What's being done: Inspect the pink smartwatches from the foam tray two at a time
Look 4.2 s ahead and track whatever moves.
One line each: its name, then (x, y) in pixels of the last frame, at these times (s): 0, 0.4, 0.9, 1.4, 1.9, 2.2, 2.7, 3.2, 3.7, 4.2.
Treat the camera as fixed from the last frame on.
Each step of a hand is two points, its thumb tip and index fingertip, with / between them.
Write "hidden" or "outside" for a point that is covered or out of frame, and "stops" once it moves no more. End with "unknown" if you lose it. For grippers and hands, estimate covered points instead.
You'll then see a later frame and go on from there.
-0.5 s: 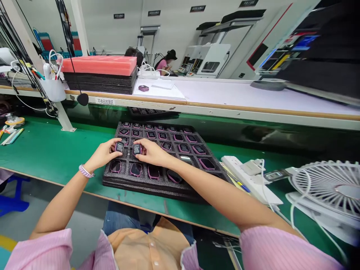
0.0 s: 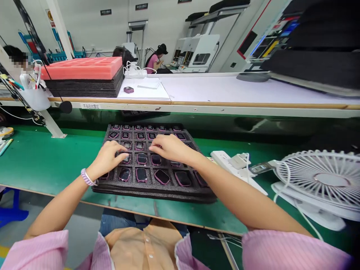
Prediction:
pink smartwatch: (142, 158) (144, 157) (146, 124) (142, 134) stops
pink smartwatch: (157, 159) (155, 158) (158, 127) (155, 134) (158, 134) stops
left hand: (127, 155)/(126, 153) (145, 161)/(140, 157) (152, 125)/(148, 124) (148, 137)/(144, 130) stops
right hand: (149, 149)/(150, 150) (151, 161)/(156, 158) (154, 124)/(153, 122) (156, 137)/(148, 130) (158, 138)/(149, 131) (160, 138)/(148, 132) (161, 138)/(152, 130) stops

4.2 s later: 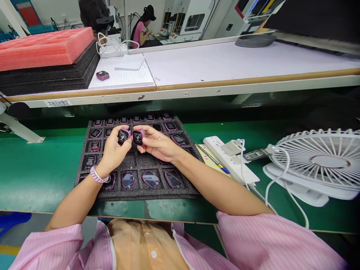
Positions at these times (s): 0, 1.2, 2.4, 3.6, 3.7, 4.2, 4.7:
pink smartwatch: (123, 136) (123, 135) (129, 137) stops
right hand: (141, 142)/(134, 129) (140, 139)/(133, 127) (141, 139)/(137, 128) (142, 133)/(139, 129) (142, 133)/(139, 129) (141, 138)/(139, 129) (140, 138)/(138, 130)

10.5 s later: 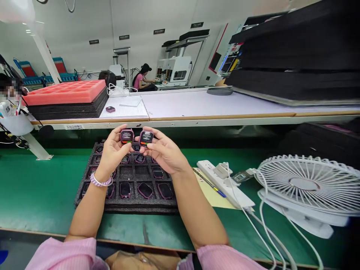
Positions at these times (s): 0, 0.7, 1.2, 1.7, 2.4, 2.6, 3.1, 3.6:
pink smartwatch: (127, 137) (131, 128) (128, 97) (126, 84) (121, 82) (121, 83) (122, 124) (125, 132)
pink smartwatch: (146, 138) (151, 126) (151, 93) (152, 79) (149, 77) (147, 78) (141, 123) (142, 133)
left hand: (134, 143)/(127, 126) (133, 131)/(130, 114) (124, 104)/(129, 81) (117, 73)/(125, 67) (131, 97)/(121, 64) (131, 97)/(120, 65) (133, 132)/(123, 109) (131, 139)/(126, 121)
right hand: (144, 145)/(143, 129) (143, 130)/(144, 116) (146, 101)/(145, 82) (154, 59)/(146, 64) (145, 96)/(141, 64) (143, 96)/(141, 64) (144, 137)/(137, 111) (142, 142)/(137, 121)

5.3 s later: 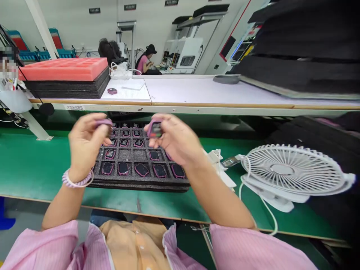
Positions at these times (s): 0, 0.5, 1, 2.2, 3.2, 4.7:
pink smartwatch: (103, 125) (129, 147) (126, 154) stops
pink smartwatch: (155, 129) (144, 148) (141, 155) stops
pink smartwatch: (155, 155) hidden hidden (123, 132) (127, 122) (126, 121)
pink smartwatch: hidden hidden hidden (144, 141) (142, 127) (144, 124)
left hand: (110, 127)/(105, 118) (131, 154)/(130, 140) (129, 158)/(129, 142) (134, 134)/(132, 131) (134, 126)/(130, 112) (132, 126)/(129, 112)
right hand: (162, 125)/(155, 121) (145, 157)/(140, 139) (140, 154)/(137, 141) (143, 139)/(139, 136) (143, 125)/(141, 116) (145, 124)/(144, 114)

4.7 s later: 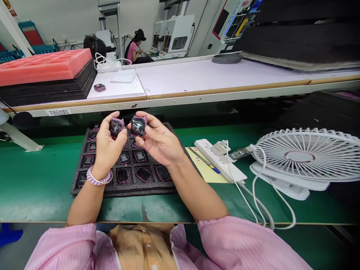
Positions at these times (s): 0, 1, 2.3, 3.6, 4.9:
pink smartwatch: (116, 127) (118, 127) (121, 126) (127, 128) (130, 130)
pink smartwatch: (138, 126) (137, 128) (142, 125) (144, 127) (147, 127)
left hand: (125, 130)/(119, 114) (129, 129)/(122, 114) (126, 124)/(119, 113) (131, 132)/(125, 120) (130, 131)/(128, 121)
right hand: (140, 127)/(136, 115) (138, 129)/(136, 116) (145, 121)/(139, 115) (141, 132)/(139, 118) (143, 126)/(142, 118)

